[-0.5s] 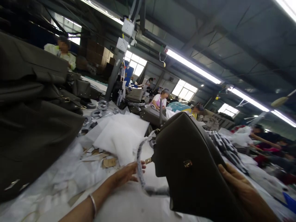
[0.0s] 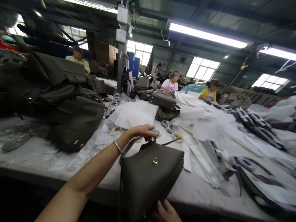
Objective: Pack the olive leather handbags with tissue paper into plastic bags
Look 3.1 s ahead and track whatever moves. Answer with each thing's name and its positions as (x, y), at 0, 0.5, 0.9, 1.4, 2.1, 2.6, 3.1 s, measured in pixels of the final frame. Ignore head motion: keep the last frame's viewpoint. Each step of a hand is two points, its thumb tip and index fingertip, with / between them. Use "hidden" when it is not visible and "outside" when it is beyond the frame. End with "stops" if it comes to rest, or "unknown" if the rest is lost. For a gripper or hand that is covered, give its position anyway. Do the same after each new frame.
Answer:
olive leather handbag with gold clasp: (152, 176) (161, 183) (166, 167) (166, 164) (165, 159) (160, 160) (158, 162)
left hand: (159, 137)/(158, 136) (152, 149)/(155, 141) (136, 191)/(145, 166) (164, 191)/(163, 171) (154, 177)/(157, 168) (150, 180)/(156, 169) (162, 183)/(161, 170)

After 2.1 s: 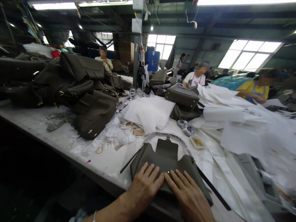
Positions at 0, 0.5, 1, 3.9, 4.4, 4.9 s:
olive leather handbag with gold clasp: (167, 173) (158, 173) (159, 173) (156, 199) stops
large white tissue sheet: hidden hidden hidden (151, 114) (176, 130) (150, 158)
narrow white tissue sheet: hidden hidden hidden (155, 111) (175, 117) (171, 167)
left hand: (159, 184)/(164, 175) (154, 186)/(162, 176) (169, 193)/(169, 178) unknown
right hand: (181, 191)/(165, 175) (190, 189)/(174, 181) unknown

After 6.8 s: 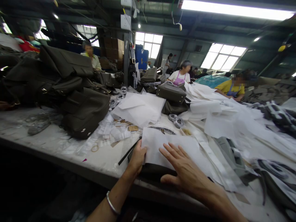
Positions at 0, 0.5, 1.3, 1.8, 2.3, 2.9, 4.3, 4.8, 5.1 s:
large white tissue sheet: (170, 151) (166, 157) (163, 158) (162, 156) (162, 154) (162, 156) (162, 156) (163, 158) (161, 162)
left hand: (148, 148)/(148, 139) (169, 172)/(171, 155) (157, 166)/(161, 161) (161, 181)/(166, 170) (162, 178)/(168, 169) (160, 170)/(165, 167) (154, 161)/(158, 159) (161, 153)/(163, 153) (160, 152)/(162, 152)
right hand: (163, 178)/(159, 151) (167, 180)/(158, 162) (175, 186)/(164, 157) (175, 193)/(164, 159) (163, 178)/(158, 160) (164, 183)/(159, 160) (164, 165)/(161, 165) (163, 160)/(161, 159) (167, 150)/(166, 155)

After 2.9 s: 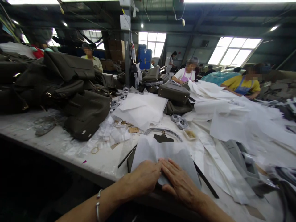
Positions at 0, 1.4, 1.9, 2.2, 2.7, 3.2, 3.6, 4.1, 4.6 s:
olive leather handbag with gold clasp: (162, 165) (162, 165) (162, 165) (162, 165) (162, 170) (163, 170) (164, 171) (164, 170) (163, 173)
large white tissue sheet: (163, 160) (162, 159) (162, 161) (161, 165) (163, 168) (164, 171) (165, 172) (164, 170) (158, 157)
left hand: (160, 175)/(164, 172) (153, 165)/(158, 163) (162, 156)/(164, 156) (161, 156)/(163, 155) (159, 152)/(160, 153) (161, 148)/(158, 150) (160, 147)/(157, 150) (158, 148)/(157, 150) (155, 149)/(163, 152)
right hand: (163, 190)/(159, 165) (164, 170)/(161, 170) (164, 165)/(161, 163) (168, 154)/(166, 159) (165, 146)/(164, 150) (163, 147)/(166, 153) (164, 146)/(166, 154) (170, 140)/(170, 135) (163, 149)/(169, 159)

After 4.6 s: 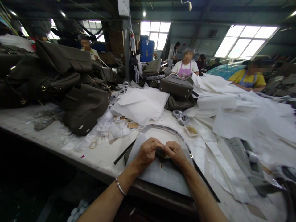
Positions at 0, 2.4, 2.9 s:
olive leather handbag with gold clasp: (161, 168) (158, 154) (158, 154)
right hand: (162, 145)/(168, 156) (199, 121)/(198, 121) (206, 121)/(207, 120)

